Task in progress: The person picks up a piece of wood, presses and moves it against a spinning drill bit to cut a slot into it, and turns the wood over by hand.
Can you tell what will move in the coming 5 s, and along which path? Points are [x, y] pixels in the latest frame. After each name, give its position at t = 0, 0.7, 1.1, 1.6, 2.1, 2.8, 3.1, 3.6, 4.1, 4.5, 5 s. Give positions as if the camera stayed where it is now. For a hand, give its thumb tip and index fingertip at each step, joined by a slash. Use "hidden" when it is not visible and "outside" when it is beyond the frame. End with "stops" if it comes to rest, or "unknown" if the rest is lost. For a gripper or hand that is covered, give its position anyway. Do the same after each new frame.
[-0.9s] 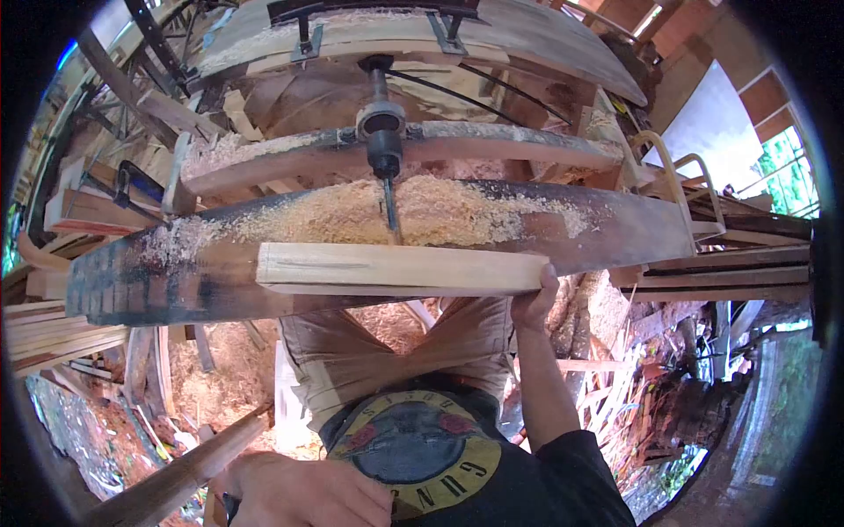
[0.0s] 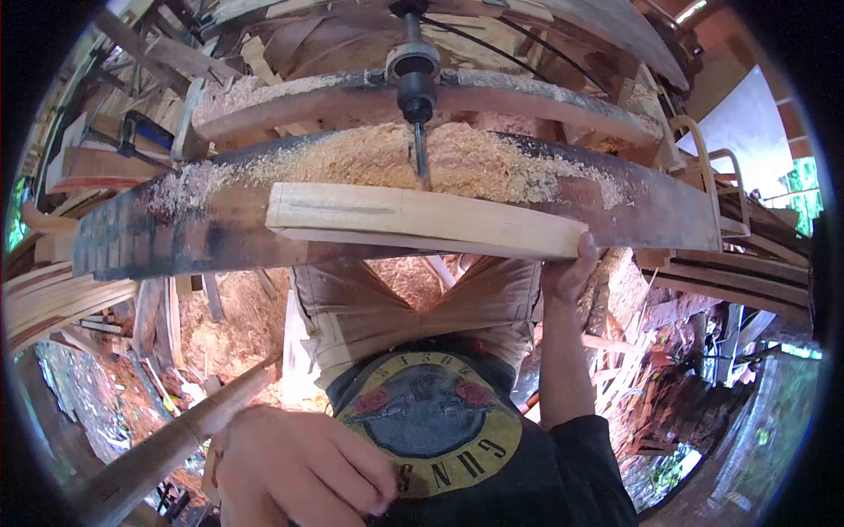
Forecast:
long pale wooden block: [429, 219] [438, 257] [378, 274] [251, 270] [372, 274] [414, 265] [412, 263] [418, 251] [435, 249] [454, 251] [458, 236]
left hand: outside [394, 282]/[435, 264] [375, 311]/[387, 265] [274, 329]/[262, 263] [338, 298]/[374, 264] [249, 283]/[274, 284] [255, 252]/[255, 229] [276, 251]/[270, 230] [277, 272]/[262, 243] [305, 293]/[282, 259] [303, 264]/[278, 228]
right hand: [590, 237]/[566, 219] [597, 292]/[572, 261] [567, 329]/[543, 286] [484, 323]/[474, 278] [511, 359]/[550, 268] [542, 331]/[565, 277] [545, 326]/[560, 275] [541, 301]/[548, 275] [609, 287]/[593, 245] [622, 267]/[603, 223] [595, 237]/[574, 212]

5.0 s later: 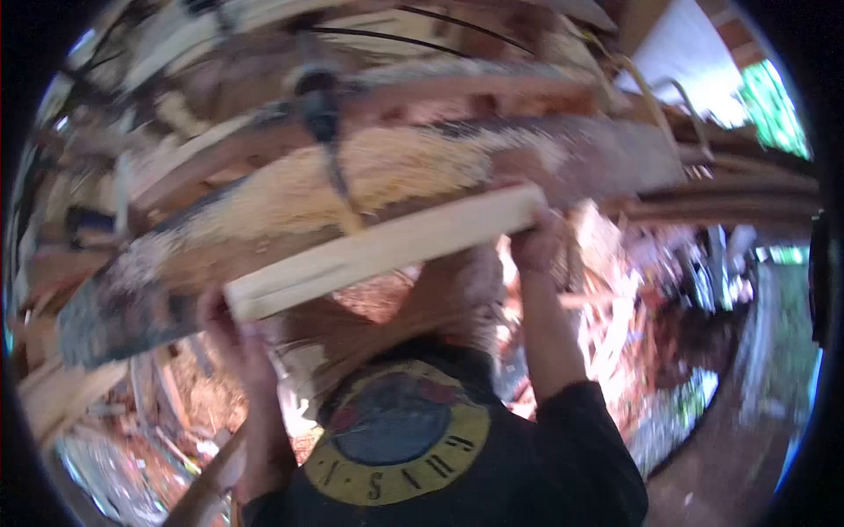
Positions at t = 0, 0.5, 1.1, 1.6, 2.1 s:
long pale wooden block: [385, 249] [413, 226] [352, 239] [331, 254] [331, 278]
pale slotted wooden board: hidden hidden [499, 284] [502, 279] [511, 268]
left hand: [246, 317]/[217, 288] [225, 300]/[214, 272] [229, 285]/[229, 268] [274, 239]/[269, 239] [267, 255]/[262, 264]
right hand: [536, 207]/[509, 187] [545, 199]/[526, 177] [494, 321]/[498, 323] [477, 307]/[497, 315] [476, 295]/[504, 305]

